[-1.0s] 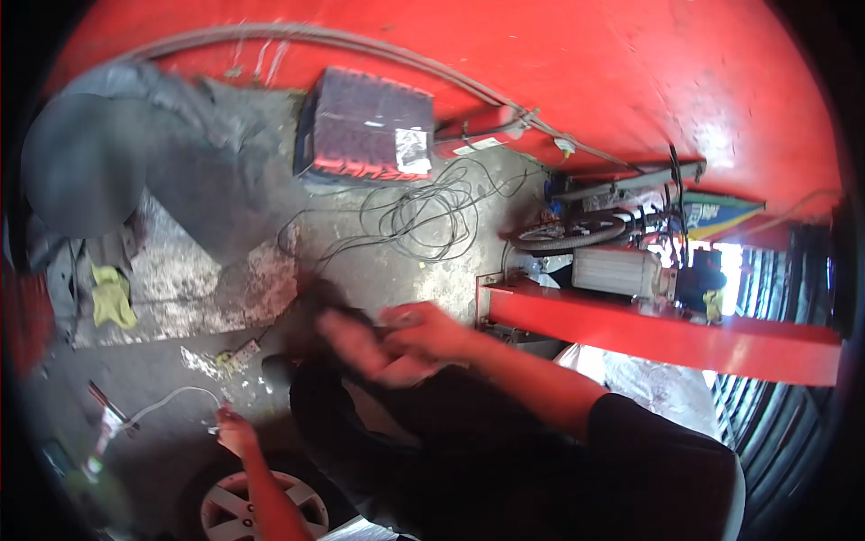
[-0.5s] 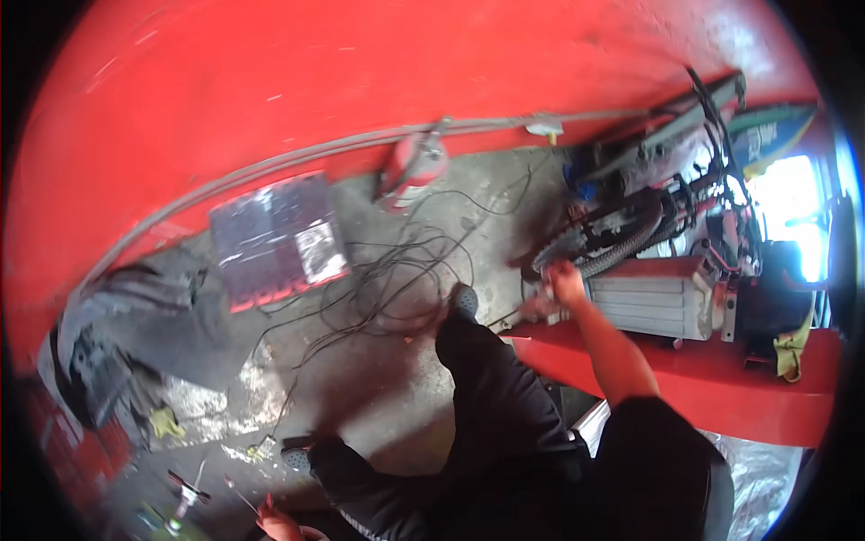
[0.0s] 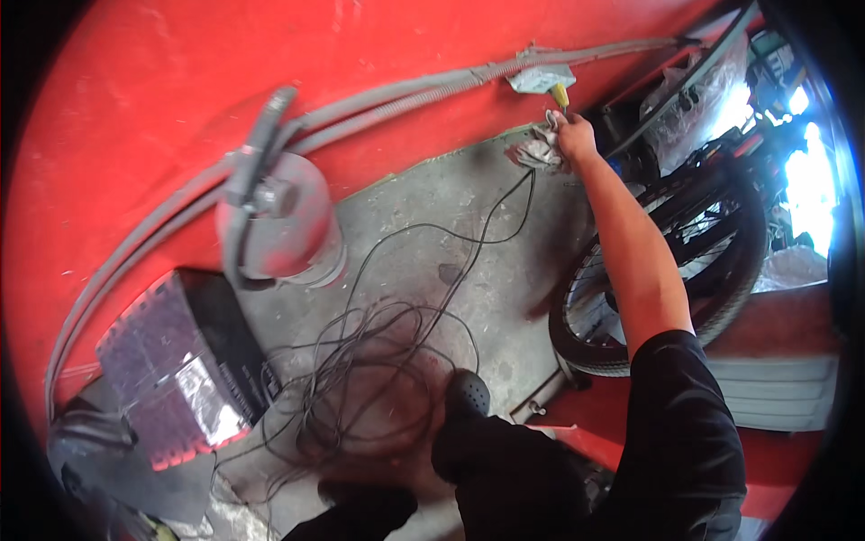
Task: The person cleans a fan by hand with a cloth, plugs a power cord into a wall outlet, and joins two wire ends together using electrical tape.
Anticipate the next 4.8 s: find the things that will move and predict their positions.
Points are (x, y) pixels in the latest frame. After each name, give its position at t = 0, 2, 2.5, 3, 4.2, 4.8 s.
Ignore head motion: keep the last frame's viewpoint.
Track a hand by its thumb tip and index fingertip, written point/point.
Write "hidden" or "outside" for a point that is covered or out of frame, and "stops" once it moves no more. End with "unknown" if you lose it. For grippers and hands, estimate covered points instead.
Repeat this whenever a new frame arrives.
grey-white cleaning rag: (541, 146) hidden hidden hidden (514, 239) (606, 124)
black cord with yellow plug: (560, 97) hidden hidden hidden (449, 154) (449, 154)
black extension cord with orange plug: (473, 257) (473, 257) (473, 257) hidden (486, 254) (553, 166)
left hand: outside outside outside outside (220, 518)/(215, 521) (218, 521)/(214, 523)

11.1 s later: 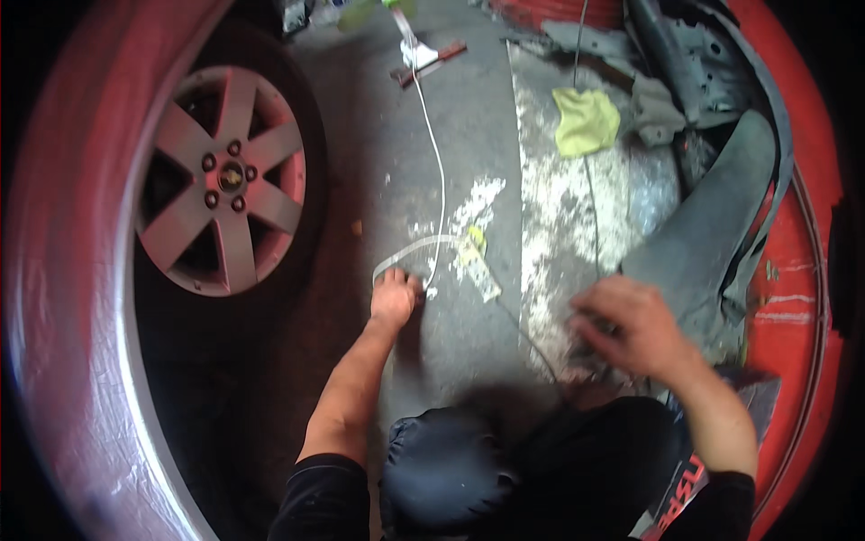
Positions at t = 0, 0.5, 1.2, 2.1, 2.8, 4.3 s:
grey-white cleaning rag: (589, 354) (520, 317) (538, 282) (485, 284) (506, 308) (553, 299)
white fan cord with plug: (412, 264) (390, 244) (397, 266) (410, 277) (414, 278) (425, 280)
left hand: (417, 299)/(410, 284) (399, 279)/(387, 276) (404, 296)/(397, 285) (426, 305)/(421, 285) (461, 269)/(458, 260) (479, 278)/(468, 280)
right hand: (582, 320)/(584, 305) (499, 291)/(504, 284) (467, 263)/(469, 249) (477, 255)/(476, 237) (485, 293)/(499, 280) (487, 307)/(499, 289)

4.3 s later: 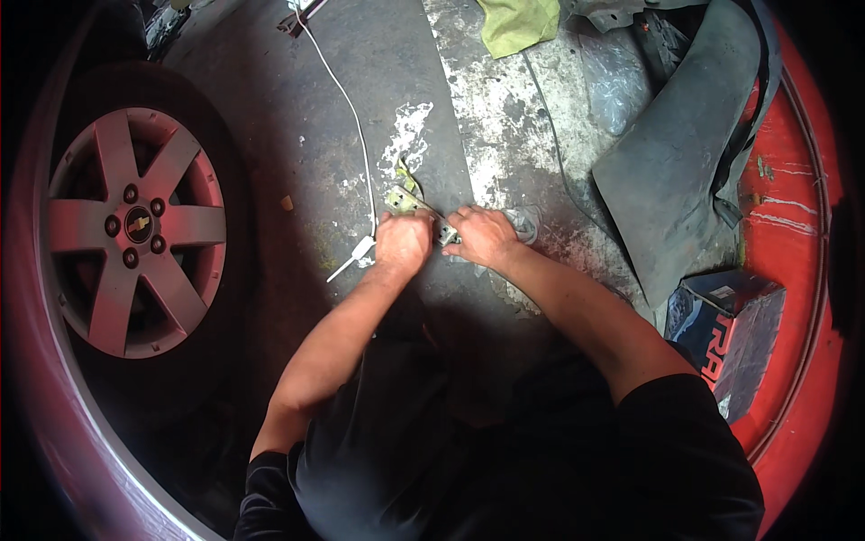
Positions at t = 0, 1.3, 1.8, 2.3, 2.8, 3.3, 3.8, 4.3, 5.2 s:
grey-white cleaning rag: (522, 225) (523, 229) (454, 260) (469, 276) (457, 289) (462, 305) (450, 313) (451, 331) (456, 285)
white fan cord with plug: (369, 243) (399, 211) (400, 235) (433, 260) (418, 266) (419, 285) (415, 276) (420, 299) (408, 239)
left hand: (431, 221)/(419, 226) (396, 216)/(393, 220) (391, 235)/(394, 239) (426, 260)/(429, 266) (411, 263)/(416, 269) (415, 276)/(420, 276) (424, 279)/(408, 295) (421, 311)/(413, 312) (408, 239)/(407, 237)
right hand: (448, 250)/(457, 225) (447, 247)/(458, 231) (431, 243)/(427, 218) (448, 264)/(446, 252) (433, 264)/(425, 254) (435, 293)/(430, 280) (431, 286)/(433, 279) (431, 311)/(436, 297) (440, 257)/(438, 244)

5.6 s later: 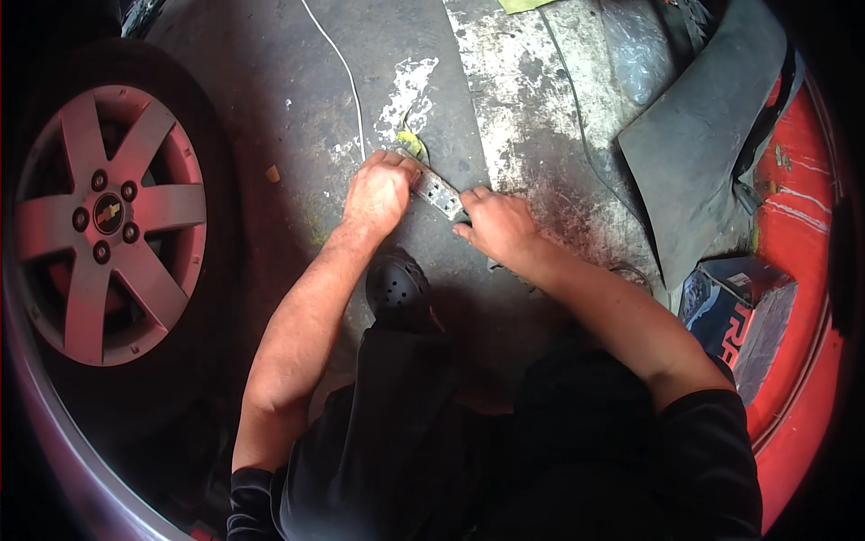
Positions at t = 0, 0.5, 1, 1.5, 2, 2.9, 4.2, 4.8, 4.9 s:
grey-white cleaning rag: (495, 260) (502, 255) (509, 251) hidden hidden (443, 238) hidden hidden hidden
white fan cord with plug: (403, 162) (365, 210) (357, 213) (358, 213) (357, 221) (415, 194) (362, 217) (359, 211) (361, 210)
dirty white power strip: (435, 191) (445, 202) (433, 191) (435, 194) (442, 197) (412, 172) (443, 200) (442, 196) (439, 192)
left hand: (405, 181)/(408, 176) (419, 194)/(420, 185) (419, 183)/(406, 183) (422, 184)/(413, 186) (413, 186)/(411, 190) (408, 196)/(418, 204) (425, 191)/(418, 190) (418, 182)/(413, 182) (420, 181)/(413, 181)
right hand: (462, 226)/(472, 206) (458, 228)/(466, 200) (476, 214)/(487, 189) (452, 225)/(467, 199) (452, 222)/(463, 196) (424, 202)/(439, 190) (453, 229)/(461, 187) (455, 224)/(465, 193) (456, 223)/(466, 193)

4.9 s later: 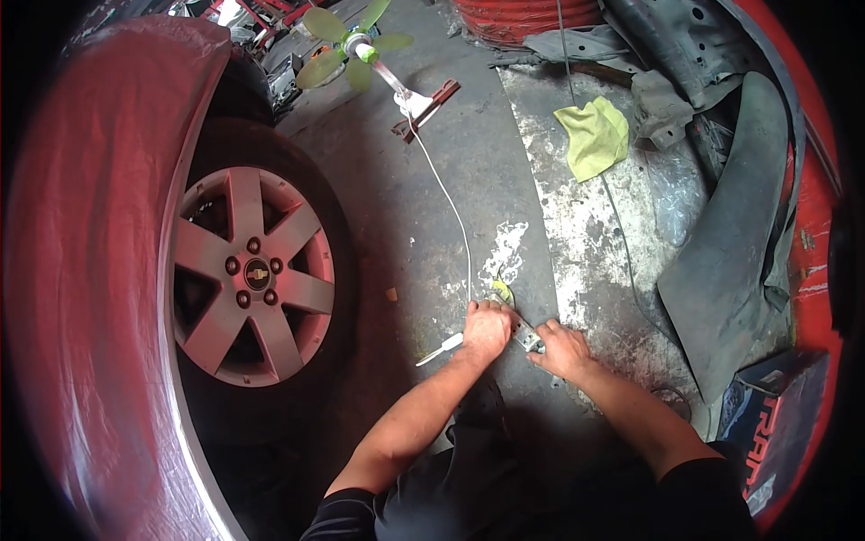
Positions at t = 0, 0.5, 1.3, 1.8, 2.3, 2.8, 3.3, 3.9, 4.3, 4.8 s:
grey-white cleaning rag: hidden hidden (538, 374) (574, 359) (577, 364) (530, 392) (529, 392) (529, 387) (579, 360) (577, 362)
white fan cord with plug: (459, 338) (455, 335) (452, 340) (450, 343) (452, 348) (497, 367) (500, 368) (500, 365) (486, 333) (490, 326)
dirty white power strip: (522, 331) (521, 332) (504, 329) (509, 336) (511, 339) (503, 329) stops
left hand: (508, 322)/(503, 321) (507, 319)/(500, 321) (496, 331)/(489, 333) (498, 332)/(494, 335) (502, 333)/(497, 333) (490, 365)/(491, 372) (494, 369)/(493, 377) (496, 367)/(494, 372) (485, 335)/(478, 337) (493, 329)/(484, 336)
right hand: (531, 356)/(542, 333) (533, 355)/(544, 334) (511, 352)/(519, 321) (518, 360)/(524, 338) (521, 358)/(527, 338) (509, 374)/(515, 366) (512, 374)/(519, 371) (516, 368)/(517, 366) (513, 356)/(519, 332) (513, 358)/(522, 336)

